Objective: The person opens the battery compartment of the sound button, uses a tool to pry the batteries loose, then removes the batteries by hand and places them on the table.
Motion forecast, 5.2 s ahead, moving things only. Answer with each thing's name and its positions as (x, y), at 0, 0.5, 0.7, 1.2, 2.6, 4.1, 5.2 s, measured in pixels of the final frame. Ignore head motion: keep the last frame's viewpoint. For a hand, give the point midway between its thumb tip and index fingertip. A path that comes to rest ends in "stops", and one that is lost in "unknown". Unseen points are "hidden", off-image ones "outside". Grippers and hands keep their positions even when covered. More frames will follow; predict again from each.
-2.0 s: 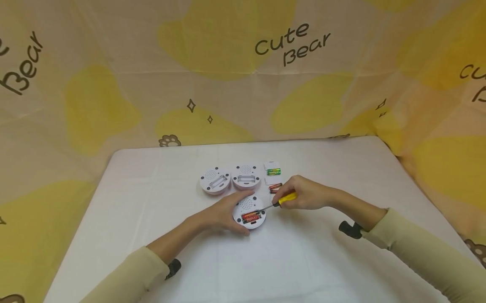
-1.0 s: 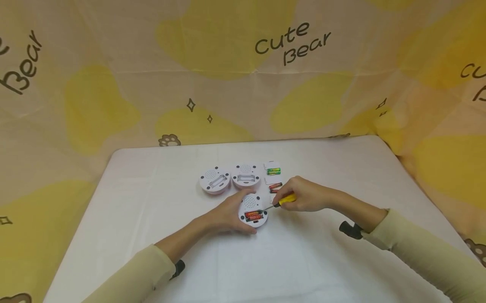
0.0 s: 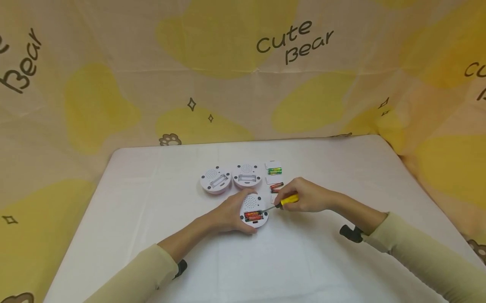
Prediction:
yellow-handled screwdriver: (282, 203) (284, 203) (284, 203) (284, 203) (286, 202) (309, 162) (314, 164)
right hand: (275, 208) (276, 208) (277, 207) (278, 207) (280, 205) (305, 163) (311, 167)

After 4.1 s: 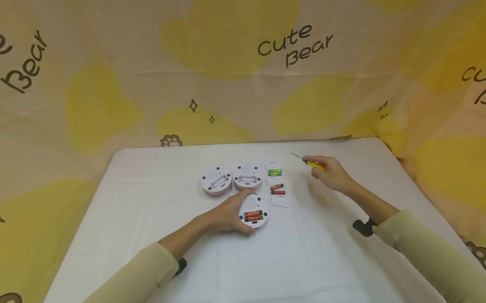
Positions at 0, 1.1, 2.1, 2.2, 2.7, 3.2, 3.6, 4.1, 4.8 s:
yellow-handled screwdriver: (309, 163) (314, 165) (311, 168) (312, 168) (315, 172) stops
right hand: (305, 164) (310, 168) (306, 174) (306, 174) (304, 167) (275, 180) (261, 197) (254, 205) (253, 211)

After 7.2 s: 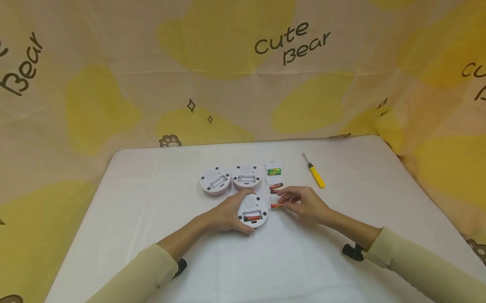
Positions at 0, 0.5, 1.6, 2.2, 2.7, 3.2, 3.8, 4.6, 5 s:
red and black battery: (252, 218) (252, 218) (252, 218) (252, 218) (252, 219) (252, 218) (253, 218) (270, 205) (278, 207)
right hand: (277, 201) (277, 206) (271, 205) (252, 213) (249, 215) (246, 217) (245, 218) (265, 204) (275, 210)

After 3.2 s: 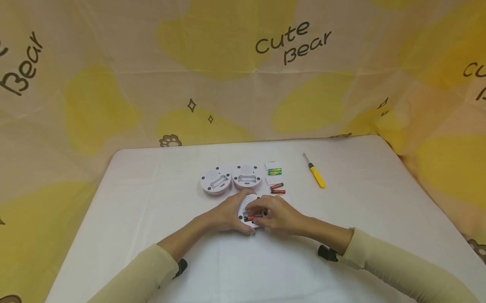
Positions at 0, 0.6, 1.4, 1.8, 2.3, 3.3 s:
round white sound button: (253, 210) (253, 211) (253, 211) (250, 210) (245, 204) (189, 167)
red and black battery: (253, 218) (253, 218) (270, 205) (279, 207) (278, 213) (279, 216)
left hand: (253, 213) (253, 212) (253, 213) (251, 211) (247, 204) (188, 163)
right hand: (247, 217) (245, 218) (266, 204) (275, 210) (272, 214) (273, 208)

